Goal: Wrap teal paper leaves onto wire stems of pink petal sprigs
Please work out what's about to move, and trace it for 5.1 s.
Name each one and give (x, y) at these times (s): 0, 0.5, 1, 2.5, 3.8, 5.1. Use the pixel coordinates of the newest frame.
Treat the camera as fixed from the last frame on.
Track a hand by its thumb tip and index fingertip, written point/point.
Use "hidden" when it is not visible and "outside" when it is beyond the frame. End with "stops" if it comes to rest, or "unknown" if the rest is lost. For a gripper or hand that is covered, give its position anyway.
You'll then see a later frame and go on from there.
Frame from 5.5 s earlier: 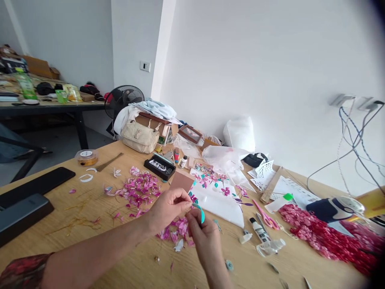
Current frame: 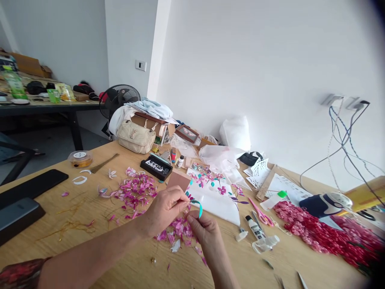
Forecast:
teal leaf on thin wire stem: (199, 206) (198, 204) (188, 187) (203, 199) (197, 194) (204, 200)
left hand: (186, 201)/(188, 209) (191, 196)/(188, 201) (180, 183)/(180, 186) (198, 203)/(198, 207) (194, 198)/(195, 202) (196, 203)/(199, 206)
right hand: (188, 216)/(186, 227) (186, 211)/(183, 218) (207, 220)/(202, 229) (201, 200)/(201, 205) (192, 200)/(192, 200) (198, 200)/(199, 204)

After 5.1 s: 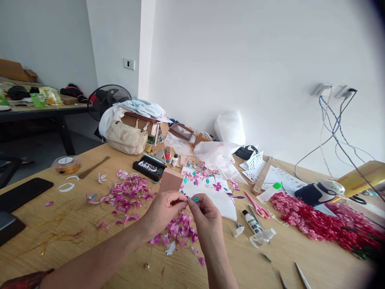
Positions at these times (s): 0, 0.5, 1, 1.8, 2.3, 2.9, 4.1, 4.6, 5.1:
teal leaf on thin wire stem: (196, 200) (200, 200) (203, 201) (198, 200) (188, 197) (193, 204) (191, 193) (191, 194) (193, 214)
left hand: (188, 203)/(191, 206) (182, 208)/(187, 209) (169, 197)/(172, 198) (190, 203)/(190, 209) (180, 200)/(183, 204) (184, 206)/(184, 212) (181, 196)/(183, 203) (183, 197)/(182, 203) (184, 210)/(186, 218)
right hand: (189, 200)/(190, 204) (194, 199)/(197, 205) (195, 199)/(196, 206) (193, 200)/(195, 205) (183, 208)/(181, 213) (189, 202)/(190, 209) (187, 193)/(187, 199) (188, 194)/(188, 201) (191, 201)/(191, 210)

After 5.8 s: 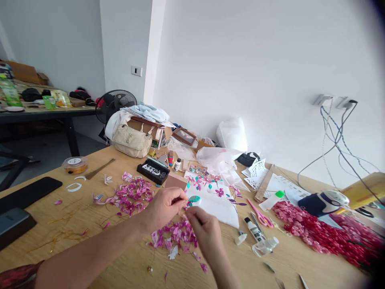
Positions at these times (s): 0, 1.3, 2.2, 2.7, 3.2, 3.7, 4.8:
teal leaf on thin wire stem: (194, 199) (198, 203) (201, 203) (200, 194) (200, 191) (201, 193) (198, 191)
left hand: (184, 201)/(187, 209) (189, 203)/(190, 211) (191, 203)/(193, 210) (191, 196)/(194, 202) (193, 192)/(196, 196) (193, 195)/(198, 198) (189, 193)/(192, 199)
right hand: (191, 211)/(188, 220) (194, 216)/(189, 224) (197, 213)/(194, 224) (195, 206)/(194, 213) (197, 205)/(194, 212) (196, 205)/(192, 210) (193, 207)/(193, 217)

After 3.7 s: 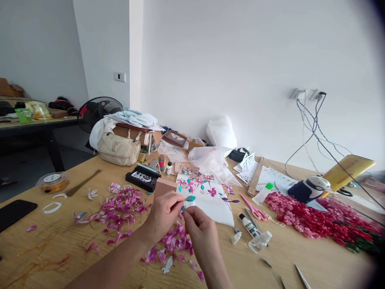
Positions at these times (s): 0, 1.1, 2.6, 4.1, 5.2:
right hand: (185, 212)/(182, 217) (181, 215)/(182, 225) (189, 205)/(188, 208) (181, 209)/(179, 212) (183, 208)/(182, 217)

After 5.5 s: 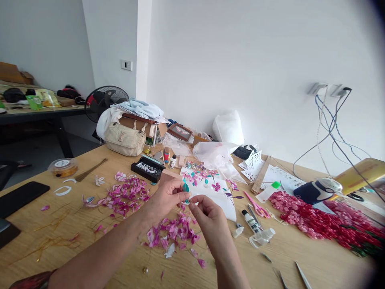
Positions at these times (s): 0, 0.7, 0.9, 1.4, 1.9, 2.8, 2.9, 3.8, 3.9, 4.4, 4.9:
teal leaf on thin wire stem: (186, 188) (181, 181) (183, 182) (182, 184) (181, 181) (184, 189) (183, 188) (190, 191) (189, 189) (196, 198) (200, 197)
left hand: (194, 193)/(188, 197) (189, 186)/(186, 193) (191, 189)/(187, 195) (192, 189)/(188, 195) (189, 186)/(185, 193) (188, 192)/(189, 193) (190, 191)/(191, 192) (196, 196)/(189, 201) (194, 195)/(188, 201) (194, 205)/(193, 210) (194, 203)/(193, 206)
right hand: (189, 203)/(189, 206) (189, 201)/(186, 203) (190, 201)/(189, 208) (194, 199)/(193, 206) (195, 196)/(196, 201) (189, 206)/(185, 213) (190, 206)/(185, 213) (208, 197)/(205, 204) (206, 199)/(203, 201) (195, 199)/(195, 207) (199, 197)/(198, 204)

